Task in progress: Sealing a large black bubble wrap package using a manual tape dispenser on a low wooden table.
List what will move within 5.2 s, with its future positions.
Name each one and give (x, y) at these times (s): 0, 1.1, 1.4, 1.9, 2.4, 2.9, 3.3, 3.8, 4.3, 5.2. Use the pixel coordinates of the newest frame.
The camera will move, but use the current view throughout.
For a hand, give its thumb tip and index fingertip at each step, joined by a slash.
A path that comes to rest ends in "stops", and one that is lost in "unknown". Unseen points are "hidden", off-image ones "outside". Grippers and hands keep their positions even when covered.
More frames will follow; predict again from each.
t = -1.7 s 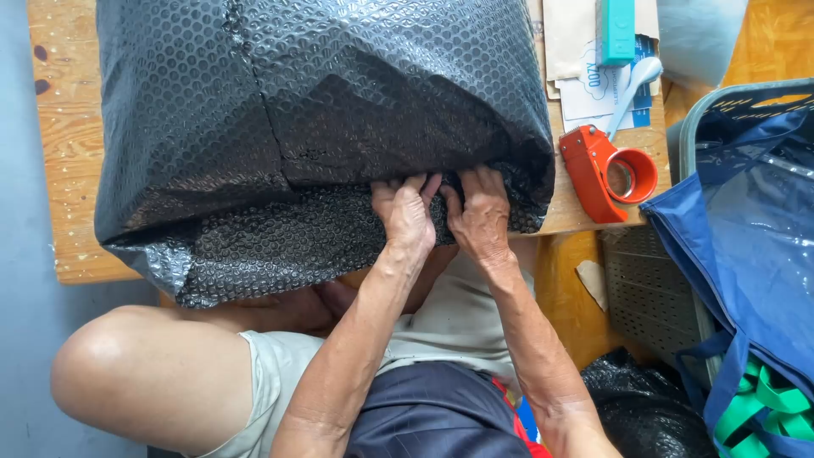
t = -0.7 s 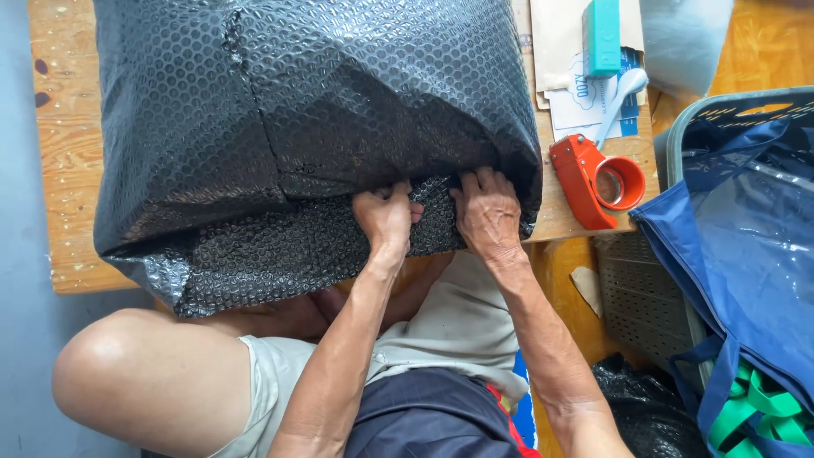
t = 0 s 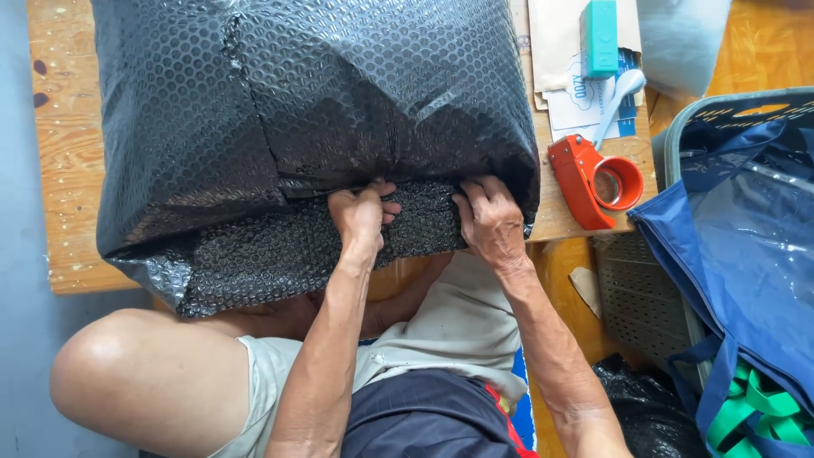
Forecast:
large black bubble wrap package: (315, 134) (326, 136) (329, 135) (333, 129) (334, 124) (335, 128) (336, 128) (329, 131) (329, 135) (321, 131)
left hand: (375, 184)/(386, 188) (319, 192)/(320, 184) (325, 186)/(328, 165) (202, 218)/(226, 197) (158, 207)/(226, 167) (189, 174)/(236, 162) (205, 166)/(235, 155) (194, 164)/(230, 158) (200, 158)/(238, 161) (254, 182)/(252, 187)
right hand: (455, 193)/(463, 184) (431, 191)/(454, 161) (429, 193)/(457, 158) (429, 192)/(458, 163) (429, 190)/(463, 156) (437, 192)/(460, 177) (444, 180)/(467, 169) (378, 262)/(370, 237) (389, 239)/(381, 243) (384, 211)/(377, 208)

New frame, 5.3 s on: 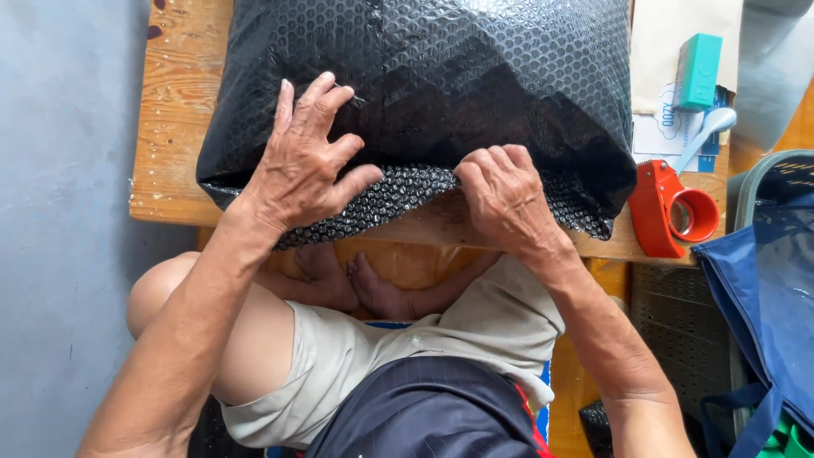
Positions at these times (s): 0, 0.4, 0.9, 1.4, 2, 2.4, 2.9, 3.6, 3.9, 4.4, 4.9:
large black bubble wrap package: (426, 100) (425, 88) (429, 76) (435, 64) (432, 61) (428, 67) (419, 66) stops
left hand: (378, 174)/(351, 150) (350, 140)/(347, 143) (354, 126)/(346, 138) (355, 140)/(357, 135) (352, 136)/(355, 129) (352, 134)/(352, 121) (351, 127)/(353, 120) (351, 127)/(354, 124) (349, 128)/(352, 125) (350, 130)/(351, 128) (353, 126)/(350, 121)
right hand: (467, 175)/(461, 174) (457, 152)/(462, 152) (535, 191)/(518, 174) (560, 151)/(564, 155) (544, 139)/(557, 147) (543, 135)/(554, 139) (532, 132)/(527, 127) (533, 144)/(539, 148) (530, 142)/(537, 149) (525, 130)/(525, 134) (536, 126)/(534, 141)

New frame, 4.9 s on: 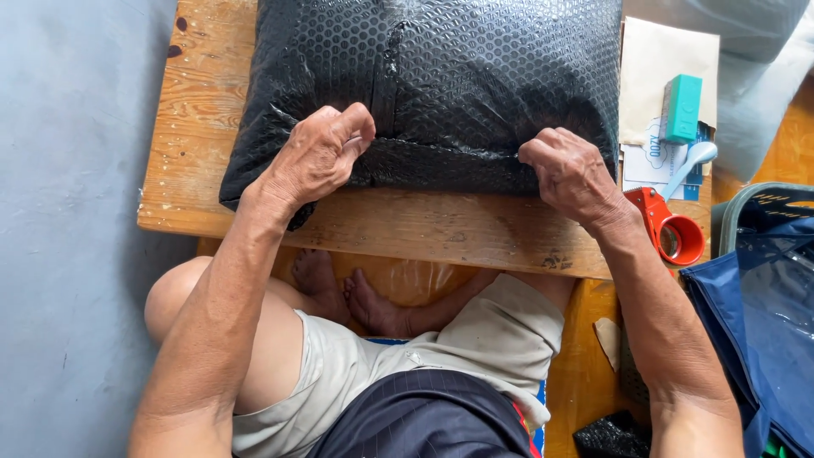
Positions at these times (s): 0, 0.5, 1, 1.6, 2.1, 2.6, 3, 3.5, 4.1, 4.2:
large black bubble wrap package: (432, 92) (431, 95) (432, 97) (431, 117) (434, 112) (430, 111) (430, 110) (433, 111) (410, 106) (407, 105)
short strip of clear tape: hidden hidden hidden hidden hidden (607, 287) (615, 285) (635, 281) (389, 216) (378, 207)
left hand: (367, 145)/(364, 141) (376, 153)/(371, 142) (379, 143)/(370, 139) (382, 140)/(373, 135) (375, 134)/(369, 128) (374, 133)/(366, 127) (373, 131)/(366, 125) (380, 132)/(374, 128) (373, 148)/(369, 143) (371, 149)/(369, 144)
right hand: (534, 151)/(531, 164) (536, 151)/(522, 162) (537, 151)/(525, 162) (662, 247)/(670, 238) (621, 310)/(619, 310) (618, 291)/(611, 284) (623, 295)/(616, 295) (634, 295)/(641, 297) (403, 225)/(411, 220) (394, 215)/(398, 207)

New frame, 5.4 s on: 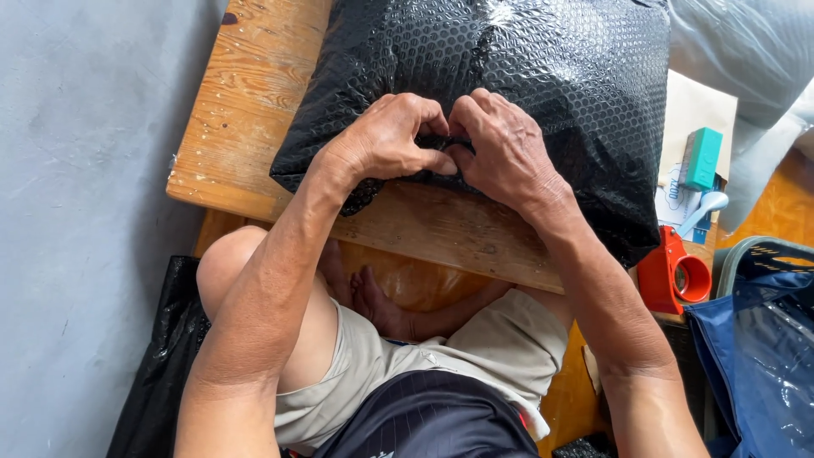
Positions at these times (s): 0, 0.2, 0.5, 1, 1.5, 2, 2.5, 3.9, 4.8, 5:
short strip of clear tape: (450, 142) (452, 139) (460, 137) (453, 128) (456, 125) (452, 127) stops
left hand: (448, 167)/(446, 146) (439, 147)/(441, 142) (435, 143)/(436, 137) (437, 140)/(428, 111) (429, 130)/(425, 98) (428, 126)/(410, 113) (438, 114)/(408, 116) (440, 109)/(408, 122) (429, 104)/(404, 116) (434, 164)/(398, 135)
right hand: (455, 152)/(461, 130) (455, 152)/(459, 128) (451, 154)/(474, 125) (452, 141)/(466, 141) (453, 136)/(486, 126) (439, 118)/(489, 111) (436, 122)/(487, 108) (465, 130)/(480, 112) (470, 118)/(481, 110) (424, 145)/(477, 110)

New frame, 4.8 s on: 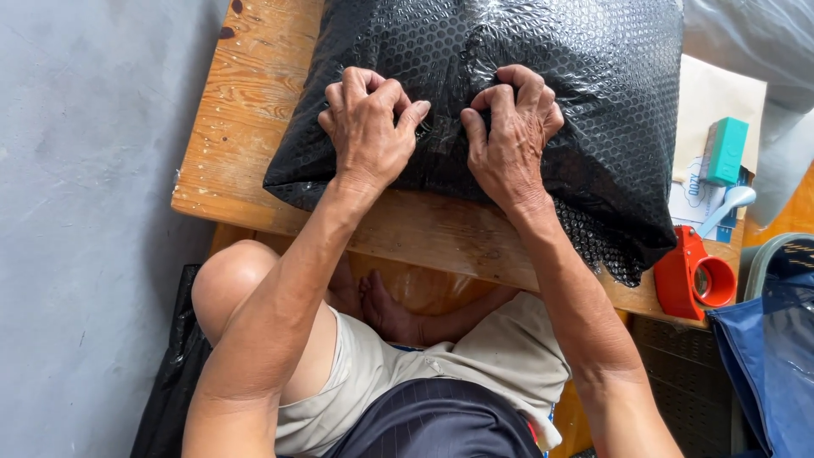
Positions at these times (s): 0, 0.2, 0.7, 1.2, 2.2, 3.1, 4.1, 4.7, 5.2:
large black bubble wrap package: (493, 99) (490, 97) (489, 98) (490, 96) (484, 105) (480, 128) (473, 133) (470, 126) (460, 123)
left hand: (424, 104)/(399, 117) (432, 164)/(394, 137) (317, 194)/(331, 173) (300, 150)/(294, 136) (283, 138)/(280, 139) (564, 190)/(556, 203) (567, 253)/(541, 255) (584, 231)/(546, 251) (580, 262)/(531, 255)
right hand: (466, 115)/(476, 107) (421, 145)/(472, 107) (417, 139)/(468, 105) (417, 136)/(470, 102) (450, 123)/(471, 113) (553, 232)/(544, 218) (552, 261)/(529, 253) (586, 252)/(576, 248) (577, 245)/(569, 241)

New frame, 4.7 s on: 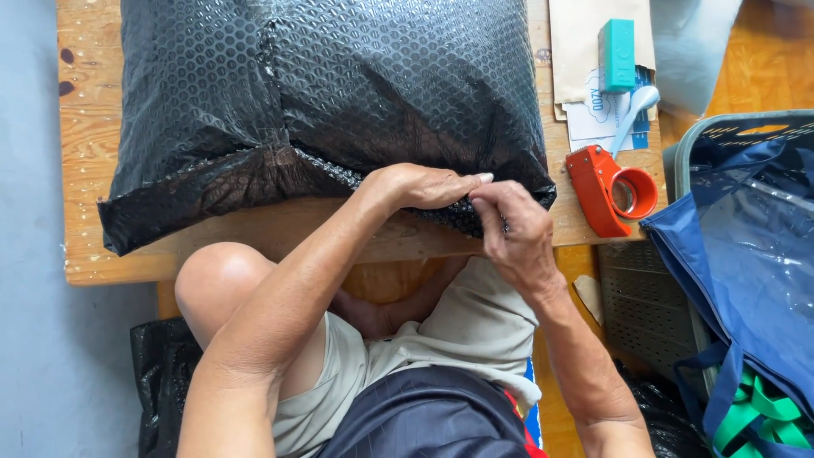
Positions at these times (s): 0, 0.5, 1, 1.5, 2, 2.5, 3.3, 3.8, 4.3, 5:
left hand: (483, 172)/(466, 200) (489, 204)/(455, 207) (454, 179)/(453, 184) (462, 151)/(455, 159) (460, 162)/(455, 154) (425, 165)/(413, 156) (427, 146)/(414, 146) stops
right hand: (477, 197)/(468, 196) (486, 187)/(479, 184) (471, 182)/(485, 200) (481, 195)/(495, 177) (464, 169)/(468, 165) (464, 156)/(472, 162) (486, 201)/(520, 155) (527, 208)/(539, 199) (527, 201)/(529, 198) (531, 188)/(532, 200)

